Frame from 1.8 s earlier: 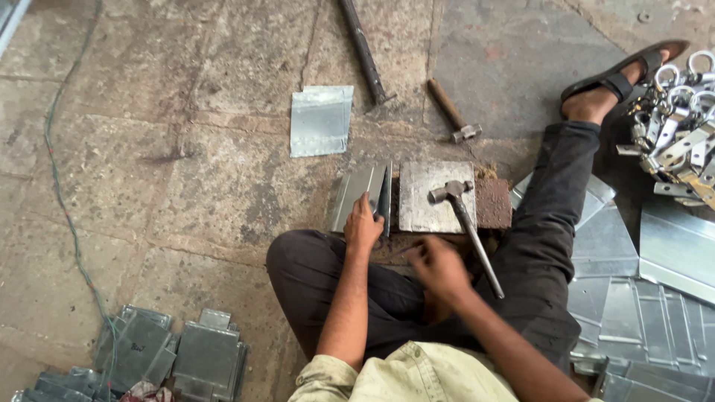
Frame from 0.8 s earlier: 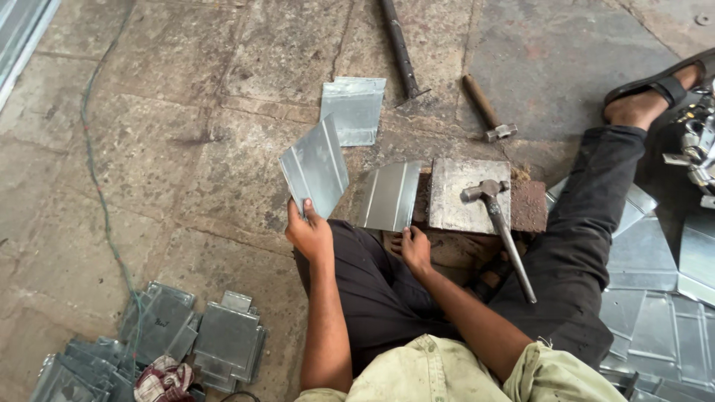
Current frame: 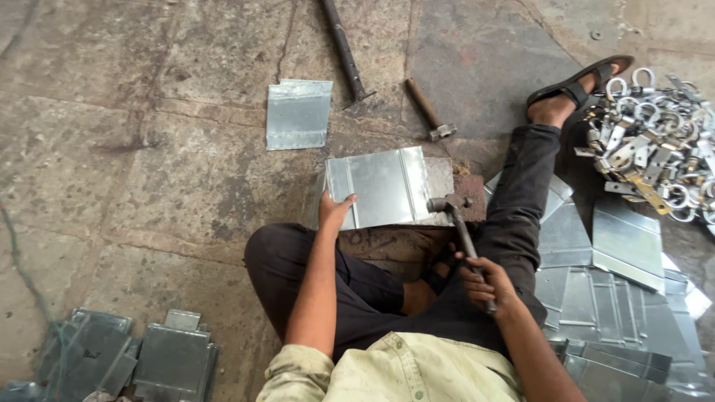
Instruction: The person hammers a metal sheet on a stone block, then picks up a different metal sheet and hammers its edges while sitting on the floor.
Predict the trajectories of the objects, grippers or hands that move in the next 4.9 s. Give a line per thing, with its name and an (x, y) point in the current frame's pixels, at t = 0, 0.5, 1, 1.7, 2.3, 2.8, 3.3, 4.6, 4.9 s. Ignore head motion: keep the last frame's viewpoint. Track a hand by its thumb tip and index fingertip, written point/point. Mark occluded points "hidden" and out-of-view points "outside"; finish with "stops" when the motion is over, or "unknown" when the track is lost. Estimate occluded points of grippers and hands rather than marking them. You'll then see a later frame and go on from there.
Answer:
ball-peen hammer with metal handle: (463, 234) (443, 226) (439, 216) (444, 218) (424, 225) (610, 318) (606, 235) (522, 152) (559, 196)
right hand: (467, 264)/(460, 261) (448, 263)/(450, 270) (459, 254)/(450, 269) (461, 261)/(457, 277) (450, 256)/(451, 265) (561, 301)/(527, 264) (584, 265)/(553, 251) (516, 245)/(504, 247) (461, 253)/(462, 250)

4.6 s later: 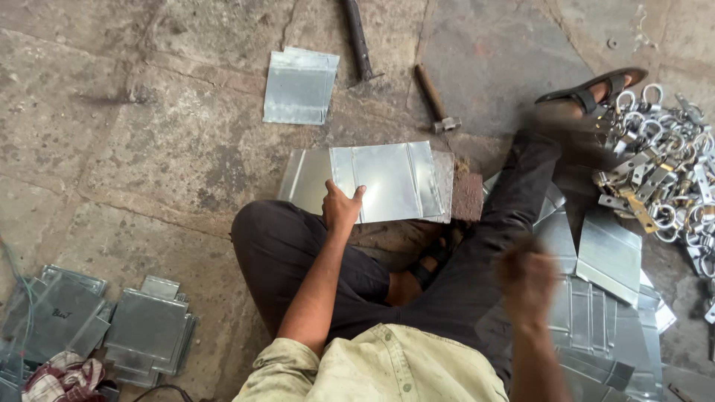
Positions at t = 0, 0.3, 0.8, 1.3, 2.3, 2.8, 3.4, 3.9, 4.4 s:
ball-peen hammer with metal handle: (564, 168) (599, 218) (673, 325) (540, 154) (648, 310) (596, 232) (519, 140) (447, 197) (551, 245)
creased galvanized metal sheet: (385, 182) (385, 185) (387, 188) (386, 195) (389, 193) stops
left hand: (364, 189)/(333, 186) (364, 191)/(332, 187) (366, 195)/(334, 191) (363, 198)/(333, 190) (366, 200)/(338, 195) stops
right hand: (528, 257)/(512, 256) (466, 256)/(465, 252) (641, 329)/(596, 282) (524, 231)/(508, 236) (573, 288)/(551, 258) (581, 246)/(557, 229) (507, 226)/(490, 234) (456, 233)/(455, 242) (511, 251)/(504, 239)

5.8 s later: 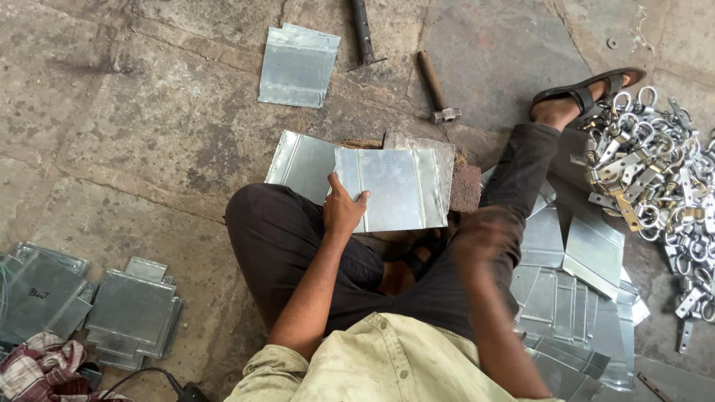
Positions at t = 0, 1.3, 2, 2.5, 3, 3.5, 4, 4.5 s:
ball-peen hammer with metal handle: (503, 218) (492, 182) (462, 204) (465, 200) (471, 201) (476, 205) (462, 204) (446, 208)
creased galvanized metal sheet: (390, 190) (379, 157) (367, 173) (351, 150) (402, 183) (441, 192) (383, 162) (386, 158)
left hand: (368, 193)/(335, 175) (354, 178)/(338, 168) (359, 186)/(355, 176) (341, 185)/(326, 179) (403, 231)/(392, 228) (419, 173)/(407, 132) (358, 179)/(334, 166) (360, 166)/(339, 152)
right hand: (503, 232)/(491, 218) (486, 228)/(474, 241) (460, 244)/(453, 247) (465, 240)/(459, 253) (472, 238)/(462, 252) (473, 244)/(469, 251) (462, 241)/(466, 239) (448, 241)/(445, 256)

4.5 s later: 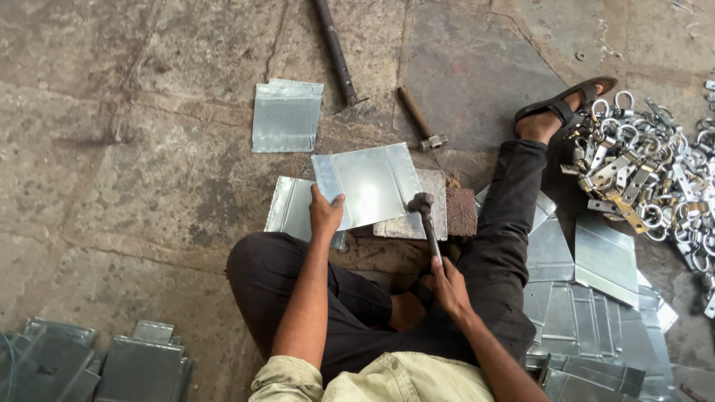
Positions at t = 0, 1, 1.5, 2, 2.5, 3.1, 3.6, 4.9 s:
ball-peen hammer with metal handle: (429, 227) (455, 224) (647, 328) (435, 215) (563, 324) (611, 341) (573, 263) (550, 173)
creased galvanized metal sheet: (366, 185) (363, 181) (366, 186) (361, 189) (365, 193) (368, 193) (370, 196) (375, 202)
left hand: (342, 195)/(321, 184) (337, 193)/(316, 182) (340, 197)/(321, 189) (337, 201)/(316, 189) (338, 203)/(316, 193) (339, 204)/(320, 194) (341, 208)/(319, 196) (346, 211)/(323, 201)
right hand: (435, 258)/(435, 274) (451, 265)/(450, 268) (633, 336)/(577, 291) (456, 262)/(447, 273) (473, 262)/(467, 262) (541, 293)/(516, 273) (575, 287)/(547, 272) (534, 249)/(516, 257)

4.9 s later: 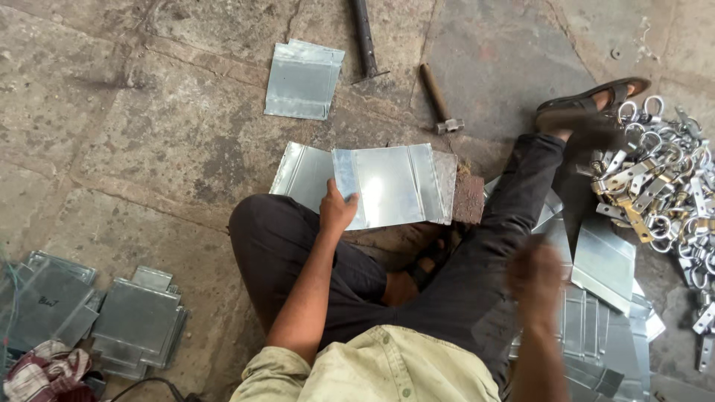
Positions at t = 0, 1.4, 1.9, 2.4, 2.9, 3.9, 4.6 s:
ball-peen hammer with metal handle: (575, 173) (568, 151) (437, 198) (625, 314) (645, 242) (485, 196) (460, 189)
right hand: (549, 248)/(528, 255) (528, 238)/(516, 253) (456, 236)/(450, 246) (542, 277)/(519, 248) (604, 260)/(567, 235) (467, 234)/(473, 231) (459, 224)/(451, 227)

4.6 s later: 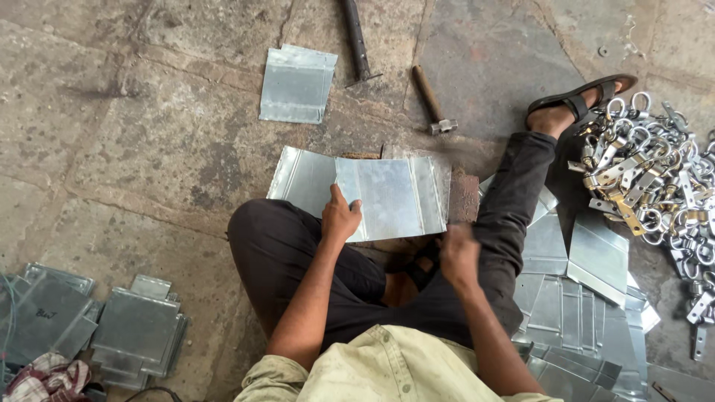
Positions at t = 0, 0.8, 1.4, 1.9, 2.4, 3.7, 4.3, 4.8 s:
ball-peen hammer with metal handle: (458, 190) (436, 188) (456, 186) (481, 188) (462, 212) (444, 212) (448, 207) (662, 295)
creased galvanized metal sheet: (390, 199) (390, 200) (391, 196) (372, 177) (409, 179) (393, 172) stops
left hand: (359, 203)/(335, 188) (364, 202)/(341, 186) (362, 200)/(339, 184) (347, 191)/(326, 180) (372, 205)/(385, 186) (379, 204)/(376, 188) (367, 181)/(334, 181) (370, 171)/(342, 169)
right hand: (457, 224)/(450, 227) (448, 220)/(444, 235) (452, 208)/(450, 216) (477, 231)/(466, 247) (471, 232)/(453, 250) (448, 248)/(452, 252) (439, 244)/(439, 246) (622, 299)/(586, 279)

